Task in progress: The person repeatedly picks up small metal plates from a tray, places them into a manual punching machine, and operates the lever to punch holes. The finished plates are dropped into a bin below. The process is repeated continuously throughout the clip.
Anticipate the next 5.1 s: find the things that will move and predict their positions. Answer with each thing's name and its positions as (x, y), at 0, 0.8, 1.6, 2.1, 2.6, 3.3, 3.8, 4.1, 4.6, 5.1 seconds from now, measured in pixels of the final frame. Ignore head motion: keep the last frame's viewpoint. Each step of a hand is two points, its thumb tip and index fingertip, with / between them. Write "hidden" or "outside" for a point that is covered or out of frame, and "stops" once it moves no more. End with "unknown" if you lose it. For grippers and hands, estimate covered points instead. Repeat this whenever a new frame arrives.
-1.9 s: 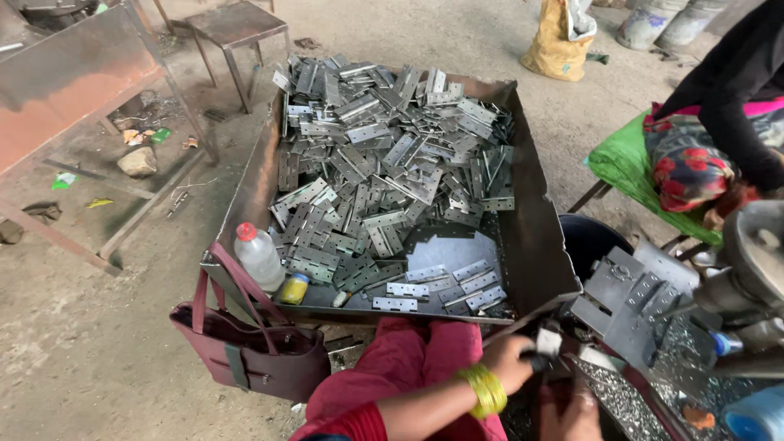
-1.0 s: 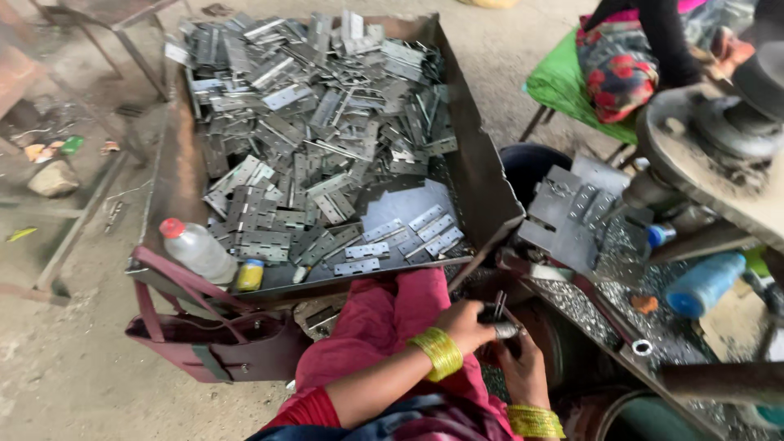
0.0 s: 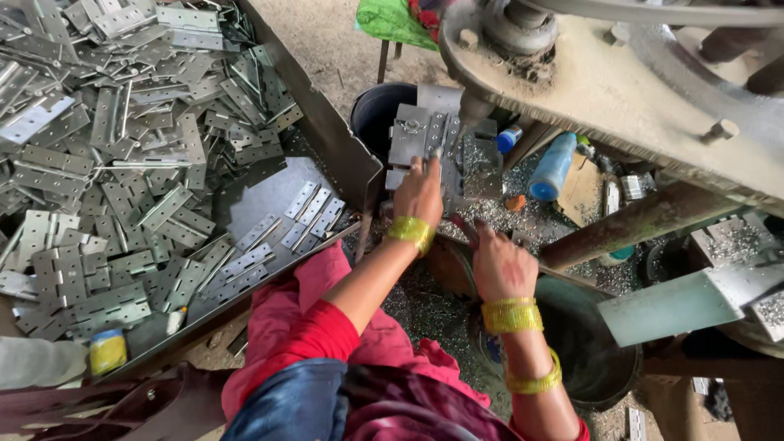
bent metal lever handle: (466, 229) (456, 261) (467, 239) (459, 261) (452, 258) (462, 246) (463, 230) (457, 228) (456, 235) (462, 259)
steel hinge plate: (434, 165) (439, 153) (442, 139) (435, 142) (436, 130) (435, 134) (468, 137) (435, 159) (438, 175) (438, 164)
left hand: (441, 189)/(429, 172) (444, 184)/(435, 179) (440, 166)/(435, 161) (437, 164)/(431, 145) (435, 163)/(431, 154) (437, 162)/(431, 146) (463, 172)/(464, 160) (438, 183)/(434, 171) (438, 195)/(430, 196) (440, 190)/(433, 185)
right hand: (480, 244)/(483, 231) (460, 299)/(473, 288) (475, 275)/(490, 272) (458, 289)/(472, 284) (456, 293)/(468, 289) (471, 268)/(485, 254) (474, 229)/(483, 221) (472, 235)/(480, 226) (465, 252)/(476, 240) (458, 287)/(473, 282)

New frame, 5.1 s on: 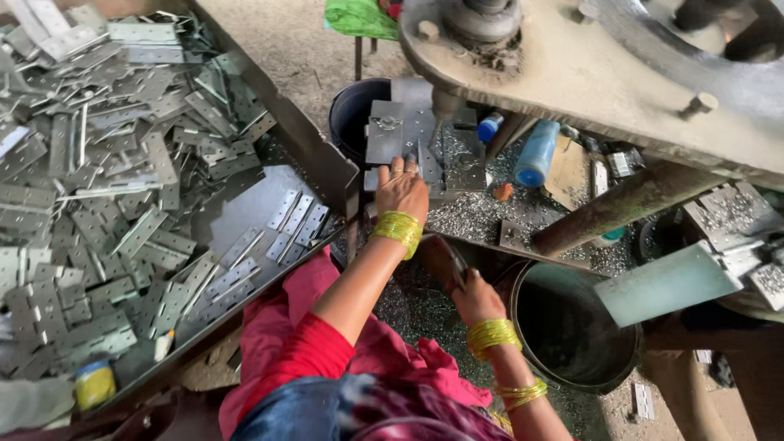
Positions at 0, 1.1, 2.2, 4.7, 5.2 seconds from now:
bent metal lever handle: (452, 255) (435, 259) (449, 244) hidden (447, 209)
steel hinge plate: (418, 159) (413, 153) (414, 132) (415, 116) (415, 116)
steel hinge plate: (245, 250) (245, 250) (245, 250) (235, 233) (245, 234)
steel hinge plate: (234, 277) (234, 277) (234, 277) (234, 277) (239, 260)
left hand: (422, 187)/(415, 182) (404, 170)/(403, 164) (412, 167)/(409, 155) (264, 236)/(245, 218) (265, 237)/(266, 223)

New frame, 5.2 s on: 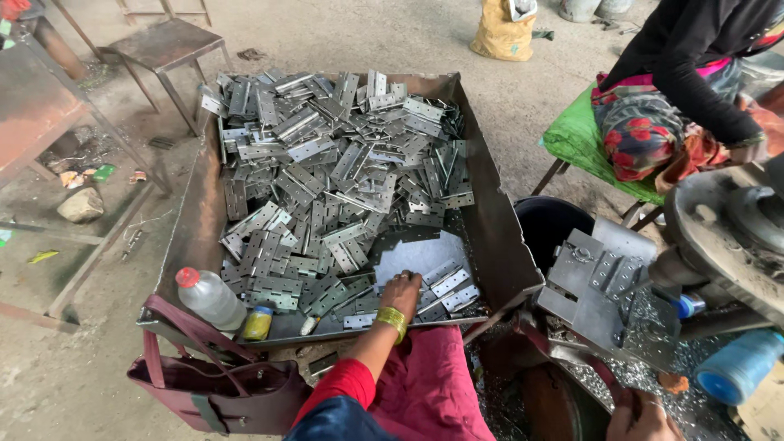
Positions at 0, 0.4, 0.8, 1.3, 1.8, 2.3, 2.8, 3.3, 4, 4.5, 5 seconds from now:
bent metal lever handle: (603, 372) (607, 385) (613, 390) (612, 390) (596, 412) (586, 423) (567, 413) (564, 416) (618, 402) (607, 403) (610, 379)
steel hinge plate: (403, 282) (427, 275) (596, 315) (597, 319) (604, 310) (608, 304) (615, 291) (605, 281) hidden hidden hidden
steel hinge plate: (387, 300) (420, 278) hidden hidden hidden hidden hidden hidden (621, 327) (571, 324) (599, 303)
left hand: (410, 291)/(417, 280) (434, 285)/(436, 272) (594, 322)/(589, 303) (580, 333)/(578, 320) (590, 344)/(576, 338) (589, 327)/(585, 314) (592, 311)/(593, 299) (584, 300)/(584, 286) (609, 335)/(616, 324) (573, 356)/(562, 338) (569, 354)/(569, 345)
right hand: (629, 397)/(633, 392) (623, 410)/(631, 416) (616, 414)/(627, 416) (606, 423)/(626, 413) outside outside outside outside (616, 416)/(639, 411) (620, 420)/(631, 423) (618, 362)/(630, 358)

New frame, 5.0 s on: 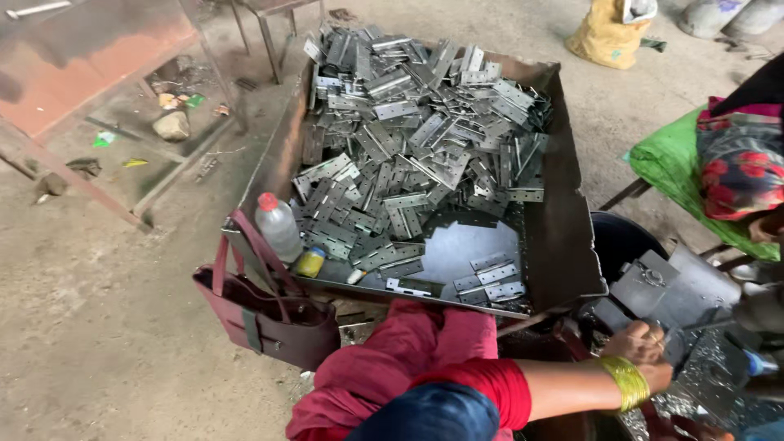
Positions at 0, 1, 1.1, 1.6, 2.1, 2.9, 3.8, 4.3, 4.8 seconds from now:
bent metal lever handle: (652, 419) (645, 424) (644, 424) outside outside (617, 431) outside outside (676, 419)
steel hinge plate: (668, 337) (656, 343) (657, 346) hidden hidden (649, 341) (638, 336) (636, 341) (645, 343)
left hand: (616, 379)/(619, 371) (655, 362)/(646, 357) (651, 364)/(644, 349) (660, 369)/(658, 361) (654, 370)/(650, 364) (630, 357)/(630, 348) (610, 354)/(632, 336) (614, 347)/(626, 329) (617, 345)/(623, 332)
right hand: (666, 404)/(681, 404) outside outside outside (584, 385)/(587, 385) outside outside outside outside/(691, 436)

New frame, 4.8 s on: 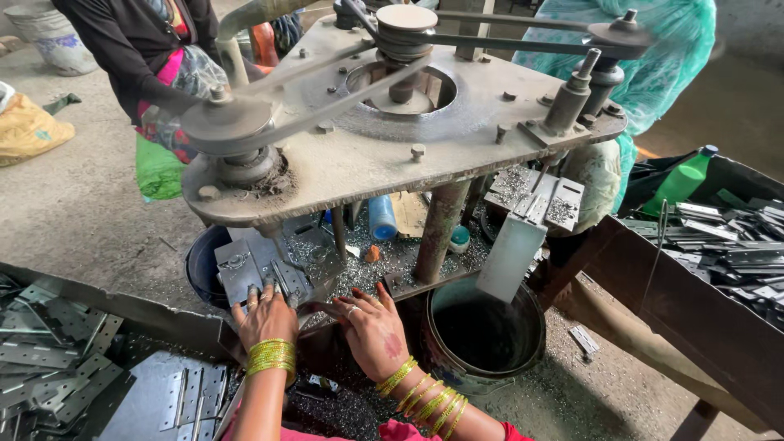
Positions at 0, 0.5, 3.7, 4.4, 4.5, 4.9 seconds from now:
left hand: (283, 304)/(277, 293) (286, 304)/(278, 294) (287, 289)/(280, 279) stops
right hand: (346, 322)/(335, 302) (358, 331)/(344, 308) (329, 327)/(325, 303) (348, 345)/(347, 307) (350, 345)/(348, 306) (355, 347)/(348, 305)

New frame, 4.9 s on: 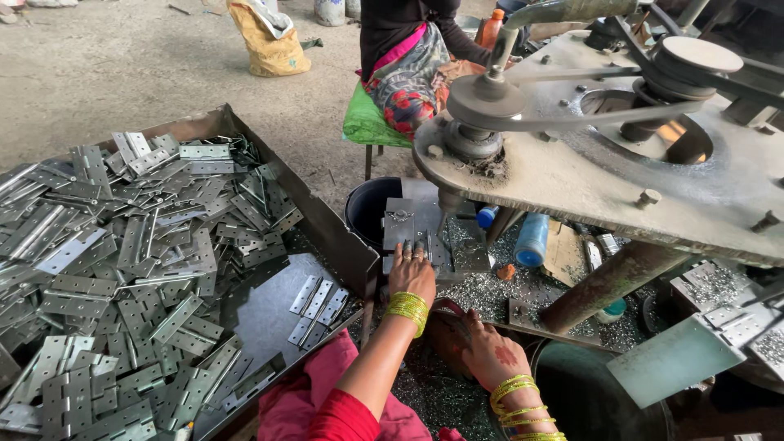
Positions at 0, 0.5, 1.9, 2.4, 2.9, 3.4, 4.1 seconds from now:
bent metal lever handle: (452, 307) (453, 309) (452, 312) (451, 316) (457, 334) (453, 338) (460, 328)
steel hinge plate: (431, 252) (431, 255) (430, 254) (430, 253) (430, 257) (430, 245) (429, 225)
right hand: (464, 351)/(475, 310) (466, 357)/(475, 307) (463, 357)/(476, 310) (459, 364)/(478, 314) (460, 373)/(474, 356) (463, 373)/(479, 376) (471, 366)/(486, 365)

